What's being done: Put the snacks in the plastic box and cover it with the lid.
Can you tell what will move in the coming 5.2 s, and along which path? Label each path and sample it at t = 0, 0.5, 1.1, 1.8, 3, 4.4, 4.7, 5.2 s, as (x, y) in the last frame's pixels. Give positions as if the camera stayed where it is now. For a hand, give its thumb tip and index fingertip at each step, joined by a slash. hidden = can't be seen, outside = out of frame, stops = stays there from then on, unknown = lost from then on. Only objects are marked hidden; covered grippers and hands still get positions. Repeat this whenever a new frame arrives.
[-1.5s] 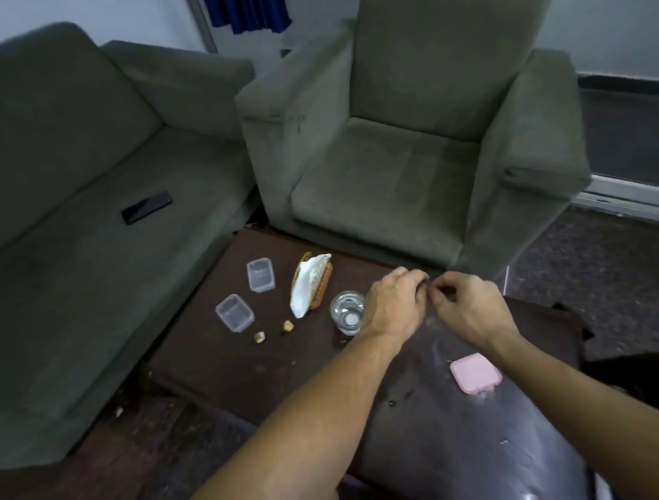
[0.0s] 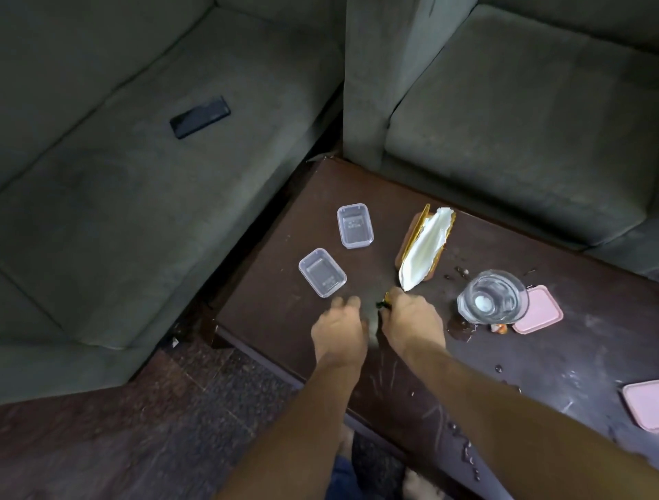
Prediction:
small clear plastic box: (322, 272) (322, 272) (324, 271) (382, 315) (446, 362) (436, 366) stops
pink plastic lid: (645, 404) (645, 404) (645, 404) (645, 404) (606, 369) (447, 364) stops
orange wrapped candy: (386, 300) hidden hidden (396, 341) (396, 341) hidden hidden hidden
left hand: (364, 313)/(357, 299) (345, 305)/(341, 302) (317, 261)/(319, 248) (359, 295)/(362, 285) (423, 330)/(418, 331) (430, 376)/(457, 327) (430, 382)/(449, 329) (431, 382)/(442, 326)
right hand: (385, 307)/(392, 305) (390, 305)/(392, 301) (328, 273)/(326, 274) (410, 332)/(404, 331) (579, 377)/(643, 343) (450, 397)/(475, 353) (454, 394)/(469, 352) (451, 395)/(464, 350)

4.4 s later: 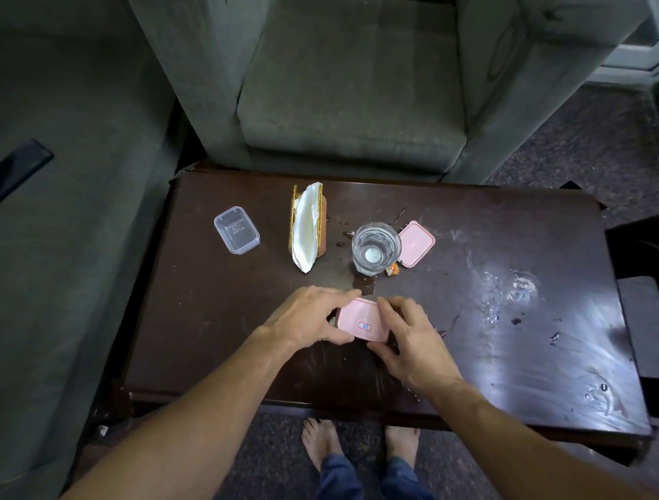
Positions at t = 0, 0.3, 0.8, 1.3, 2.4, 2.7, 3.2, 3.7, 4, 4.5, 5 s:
small clear plastic box: (355, 326) (359, 326) (360, 327) (355, 326) (527, 321) (531, 322) (539, 324) stops
pink plastic lid: (362, 320) (362, 322) (362, 322) (355, 323) (536, 319) (540, 320) (546, 322) stops
pink plastic lid: (415, 243) (415, 243) (415, 243) (415, 243) (415, 243) (411, 243) (429, 270) (316, 323) (263, 323) (265, 324) (280, 319)
left hand: (350, 337)/(358, 284) (352, 342)/(353, 289) (353, 342)/(346, 289) (353, 338)/(345, 288) (418, 307)/(409, 297) (373, 307)/(371, 302) (288, 308)/(289, 301) (247, 322)/(248, 316) (201, 314)/(205, 308) (234, 306)/(236, 299) (268, 298)/(271, 291)
right hand: (371, 347)/(377, 300) (374, 342)/(374, 301) (373, 345)/(370, 302) (377, 338)/(375, 308) (534, 328)/(540, 278) (433, 266)/(418, 240) (461, 312)/(448, 300) (325, 367)/(323, 351) (274, 356)/(263, 341) (353, 340)/(355, 333) (406, 368)/(408, 352)

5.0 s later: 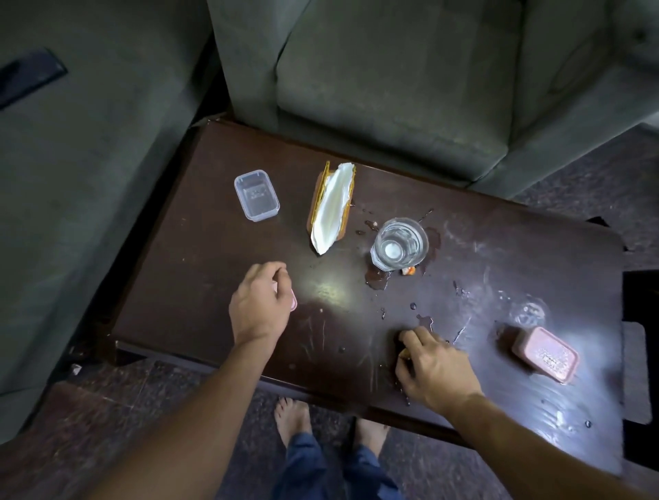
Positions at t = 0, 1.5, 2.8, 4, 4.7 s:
small clear plastic box: (256, 195) (252, 193) (331, 288) (343, 286) (344, 285)
pink plastic lid: (287, 298) (264, 304) stops
orange wrapped candy: hidden (255, 188) (322, 285) stops
orange wrapped candy: (409, 271) hidden (409, 268) (330, 303) (330, 303)
orange wrapped candy: hidden (381, 223) hidden hidden (452, 236)
left hand: (279, 274)/(283, 267) (224, 211)/(229, 212) (302, 283)/(304, 287) (312, 281)/(316, 286) (314, 281)/(315, 287)
right hand: (404, 371)/(409, 355) (242, 215)/(258, 200) (409, 270)/(415, 268) (413, 233)/(402, 214) (451, 241)/(458, 240)

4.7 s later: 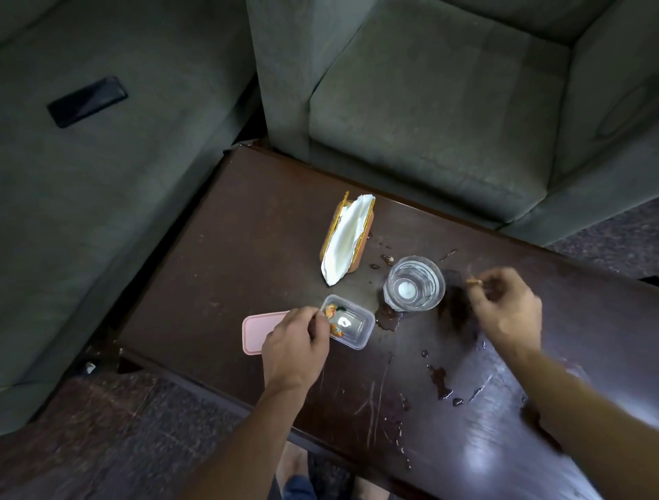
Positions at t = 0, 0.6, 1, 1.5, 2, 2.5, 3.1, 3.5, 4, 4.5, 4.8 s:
small clear plastic box: (347, 322) (336, 338) (336, 340) (336, 340) (336, 340) (340, 344) (339, 337) (341, 338) (340, 338) (367, 380) (540, 430)
pink plastic lid: (265, 332) (265, 332) (275, 333) (303, 345) (337, 336) (341, 341) (339, 334) (341, 335) (341, 335) (369, 377) (546, 428)
orange wrapped candy: (474, 281) (349, 340) (348, 339) (348, 339) hidden hidden hidden hidden hidden hidden hidden
left hand: (318, 313)/(319, 319) (308, 329)/(312, 336) (276, 362)/(268, 320) (303, 366)/(304, 314) (338, 359)/(345, 305) (329, 365)/(330, 309) (328, 351)/(327, 299) (326, 350)/(332, 296) (328, 349)/(331, 299) (349, 400)/(359, 350) (512, 448)/(536, 386)
right hand: (473, 287)/(481, 287) (351, 344)/(349, 326) (375, 394)/(365, 371) (322, 361)/(333, 333) (358, 349)/(355, 342) (349, 371)/(349, 329) (346, 361)/(355, 327) (354, 361)/(359, 333) (351, 371)/(358, 337) (377, 408)/(383, 364) (543, 473)/(563, 423)

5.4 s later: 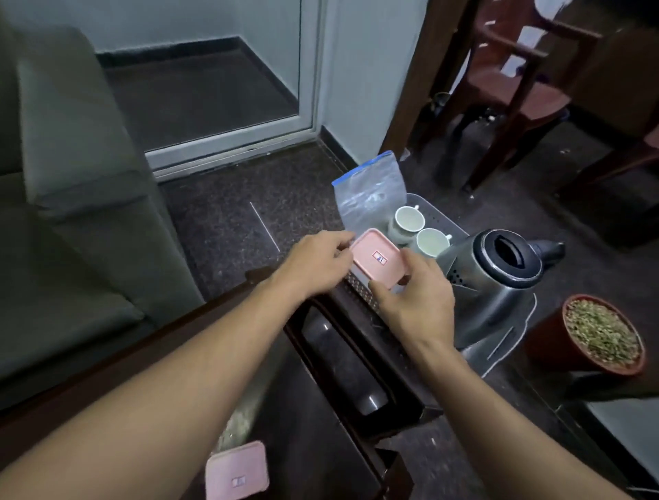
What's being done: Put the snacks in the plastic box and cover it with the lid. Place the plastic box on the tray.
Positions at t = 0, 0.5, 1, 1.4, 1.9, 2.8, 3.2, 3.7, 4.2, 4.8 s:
small clear plastic box: (237, 474) (237, 474) (237, 474) (239, 472) (240, 470) (378, 268) (379, 268) (348, 286) hidden hidden
small clear plastic box: (377, 261) (374, 272) (372, 278) (372, 278) (372, 278) hidden hidden hidden hidden hidden
pink plastic lid: (237, 471) (237, 471) (237, 471) (238, 469) (240, 467) (380, 263) (381, 263) (347, 278) hidden hidden
pink plastic lid: (378, 258) (375, 270) (373, 275) (373, 275) (373, 275) hidden hidden hidden hidden hidden
left hand: (345, 255)/(361, 246) (356, 254)/(354, 251) (327, 240)/(328, 242) (192, 460)/(192, 459) (207, 481)/(212, 472) (359, 245)/(355, 255) (360, 244)/(353, 255) (125, 359)/(131, 342) outside outside
right hand: (373, 283)/(393, 257) (383, 291)/(385, 284) (384, 298)/(386, 279) (272, 450)/(279, 450) (268, 455)/(266, 450) (395, 283)/(401, 274) (397, 279)/(405, 279) (196, 396)/(198, 373) outside outside

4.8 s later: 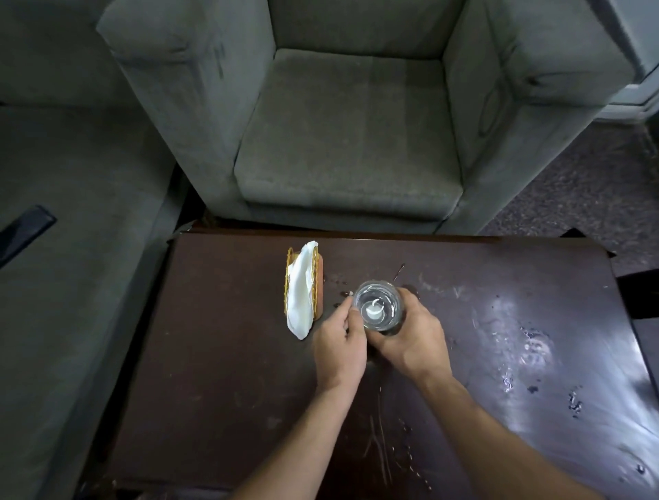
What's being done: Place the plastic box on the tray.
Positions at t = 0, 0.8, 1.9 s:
left hand: (352, 308)/(351, 294) (271, 284)/(273, 269) (294, 277)/(279, 245)
right hand: (361, 330)/(384, 294) (335, 313)/(335, 276) (325, 299)/(328, 253)

